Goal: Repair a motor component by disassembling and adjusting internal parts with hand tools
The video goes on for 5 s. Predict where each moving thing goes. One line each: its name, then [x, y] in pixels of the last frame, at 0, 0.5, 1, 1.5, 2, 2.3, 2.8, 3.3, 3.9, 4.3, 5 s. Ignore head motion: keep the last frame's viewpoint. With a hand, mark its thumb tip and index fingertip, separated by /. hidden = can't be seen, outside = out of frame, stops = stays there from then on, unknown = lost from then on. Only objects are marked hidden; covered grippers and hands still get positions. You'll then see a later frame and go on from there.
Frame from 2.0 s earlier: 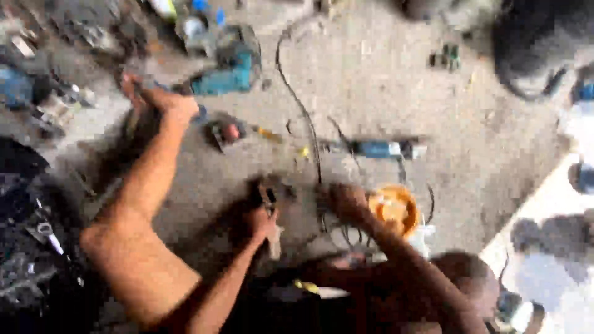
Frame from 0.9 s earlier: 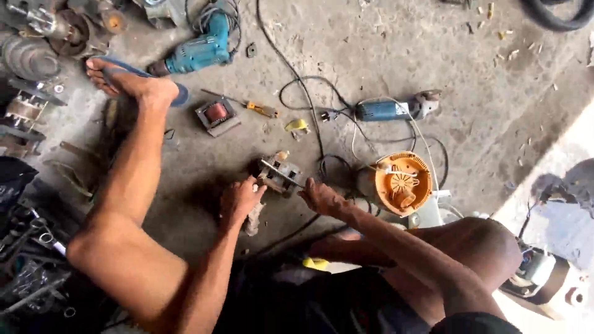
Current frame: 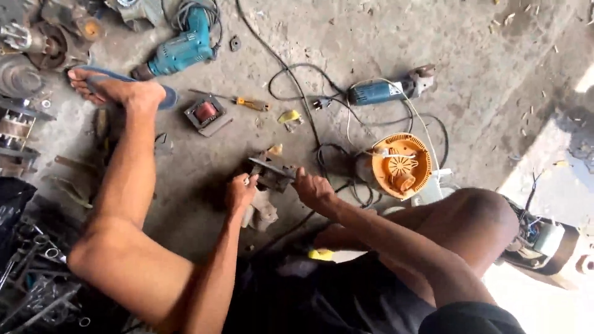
wire brush with yellow handle: [286, 174] [262, 160] [273, 165] [272, 170] [271, 183] [260, 147] [260, 154] [271, 174] [276, 185] [256, 162] [259, 162]
dirty white rag: [260, 210] [257, 208] [257, 208] [255, 205] [255, 208] [252, 199] [254, 208] [255, 210] [253, 212] stops
slotted square metal core: [273, 173] [262, 170] [264, 169] [264, 167] [271, 167] [263, 158] [264, 167] [272, 169] [272, 170] [261, 167] [260, 171]
right hand: [298, 182]/[303, 172] [271, 174]/[279, 160] [278, 179]/[293, 165] [273, 185]/[289, 172] [273, 198]/[286, 189] [265, 167]/[276, 153] [267, 174]/[278, 160] [271, 189]/[287, 182] [280, 198]/[294, 188] [257, 174]/[275, 155] [262, 179]/[275, 161]

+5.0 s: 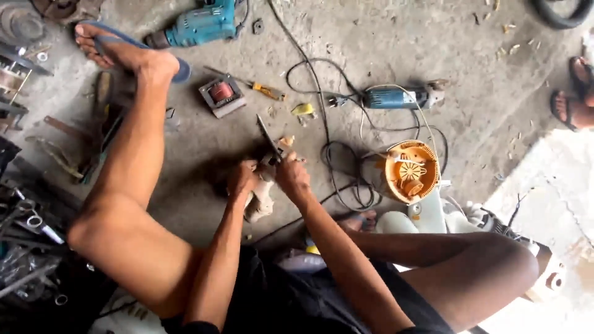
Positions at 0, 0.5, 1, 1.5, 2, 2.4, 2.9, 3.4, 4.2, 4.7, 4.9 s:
wire brush with yellow handle: [277, 151] [268, 135] [276, 155] [282, 170] [284, 167] [283, 154] [299, 185] [285, 163] [297, 181] [280, 161] [290, 182]
right hand: [278, 168]/[293, 152] [271, 152]/[282, 148] [283, 174]/[294, 160] [283, 184]/[300, 170] [286, 181]/[302, 170] [283, 170]/[299, 163] [299, 197]/[318, 184] [287, 179]/[300, 176] [297, 196]/[310, 195] [283, 177]/[295, 173] [290, 197]/[304, 192]

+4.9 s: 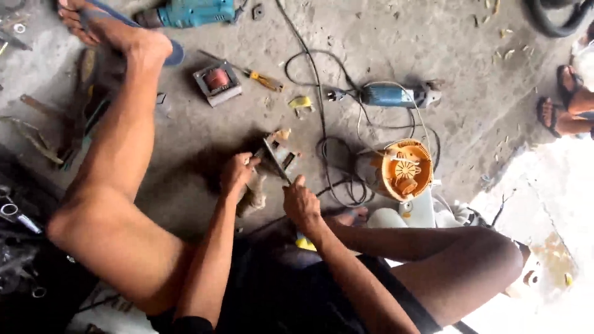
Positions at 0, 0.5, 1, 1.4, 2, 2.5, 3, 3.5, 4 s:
wire brush with yellow handle: [285, 174] [277, 155] [274, 133] [279, 146] [284, 168] [289, 185] [292, 172] [268, 125] [278, 138]
dirty white rag: [252, 194] [253, 192] [254, 190] [255, 189] [268, 198] [280, 207] [274, 220] [251, 185] [252, 185]
slotted square metal core: [277, 155] [277, 149] [271, 149] [275, 142] [285, 159] [295, 174] [294, 177] [267, 141] [271, 143]
left hand: [257, 160]/[253, 156] [256, 160]/[251, 155] [254, 160]/[250, 157] [253, 156]/[249, 151] outside [144, 15]/[103, 42] [151, 53]/[110, 33] [252, 153]/[247, 149] [250, 153]/[248, 148]
right hand: [284, 189]/[298, 185] [278, 173]/[299, 163] [276, 149]/[292, 141] [281, 167]/[298, 157] unknown

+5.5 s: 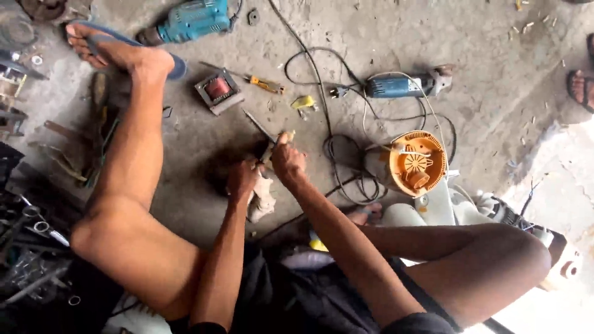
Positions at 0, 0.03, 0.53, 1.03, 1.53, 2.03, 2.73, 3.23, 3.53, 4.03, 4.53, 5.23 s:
wire brush with yellow handle: [269, 136] [270, 138] [277, 140] [289, 171] [289, 173] [278, 147] [337, 159] [343, 157] [346, 154] [330, 163] [318, 159] [309, 168]
dirty white rag: [261, 198] [261, 198] [262, 196] [260, 198] [260, 195] [258, 195] [288, 135] [302, 150] [274, 135] [274, 162] [254, 168] [246, 170]
left hand: [259, 168]/[257, 163] [259, 169]/[257, 164] [260, 166]/[260, 163] [261, 166]/[258, 163] [262, 166]/[258, 164] [259, 161]/[250, 162] [294, 168]/[291, 146] [289, 167]/[289, 147] [286, 146]/[280, 128] [264, 170]/[267, 162] [277, 175]/[272, 156] [277, 152]/[267, 164]
right hand: [279, 155]/[291, 137] [280, 155]/[291, 137] [280, 159]/[295, 145] [295, 190]/[310, 172] [292, 189]/[309, 173] [291, 163]/[301, 151] [335, 169]/[340, 180] [342, 169]/[342, 179] [345, 166]/[343, 177] [334, 178]/[338, 184] [324, 181]/[326, 161] [318, 189]/[312, 172]

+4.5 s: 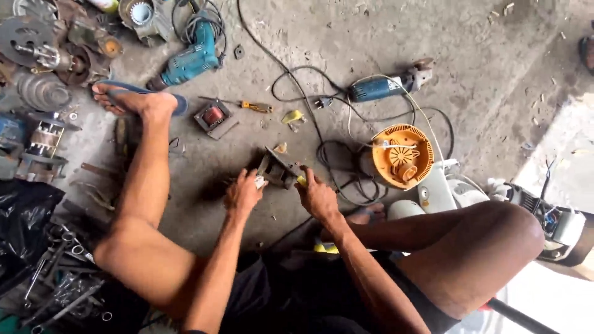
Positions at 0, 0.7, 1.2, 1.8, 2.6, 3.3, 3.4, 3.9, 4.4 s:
wire brush with yellow handle: [291, 169] [287, 179] [284, 174] [266, 162] [285, 183] [282, 176] [275, 167] [282, 179] [281, 182]
dirty white rag: [238, 184] [232, 186] [228, 191] [228, 187] [232, 186] [231, 182] [230, 185] stops
left hand: [259, 188]/[254, 171] [257, 167]/[254, 179] [255, 170]/[252, 174] [253, 165]/[253, 174] [250, 183]/[255, 172] [251, 181]/[256, 168] [252, 176]/[255, 168] [252, 163]/[255, 178] [252, 170]/[253, 176]
right hand: [300, 189]/[300, 170] [296, 198]/[290, 182] [292, 193]/[287, 175] [276, 179]/[270, 162] [295, 204]/[287, 183] [292, 197]/[285, 178] [286, 190]/[278, 170] [291, 202]/[285, 182] [293, 207]/[285, 183]

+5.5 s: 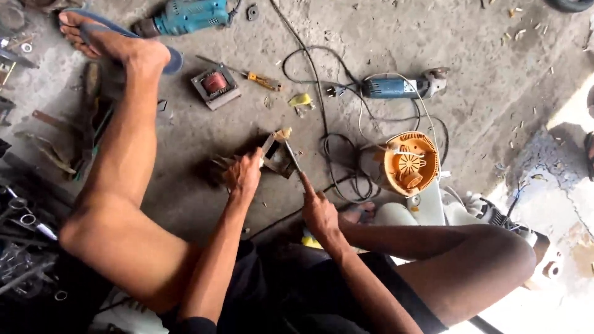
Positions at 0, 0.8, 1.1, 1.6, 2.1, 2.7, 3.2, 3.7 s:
wire brush with yellow handle: [299, 171] [308, 171] [298, 172] [284, 145] [282, 138] [283, 146] [307, 167] [295, 168]
left hand: [251, 167]/[257, 153] [250, 166]/[257, 151] [251, 165]/[257, 152] [255, 156]/[253, 157] [248, 165]/[256, 151] stops
right hand: [307, 197]/[302, 172] [315, 201]/[311, 178] [309, 202]/[303, 179] [292, 172]/[288, 149] [286, 160]/[286, 142] [290, 166]/[288, 151] [313, 186]/[313, 170] [305, 188]/[303, 176]

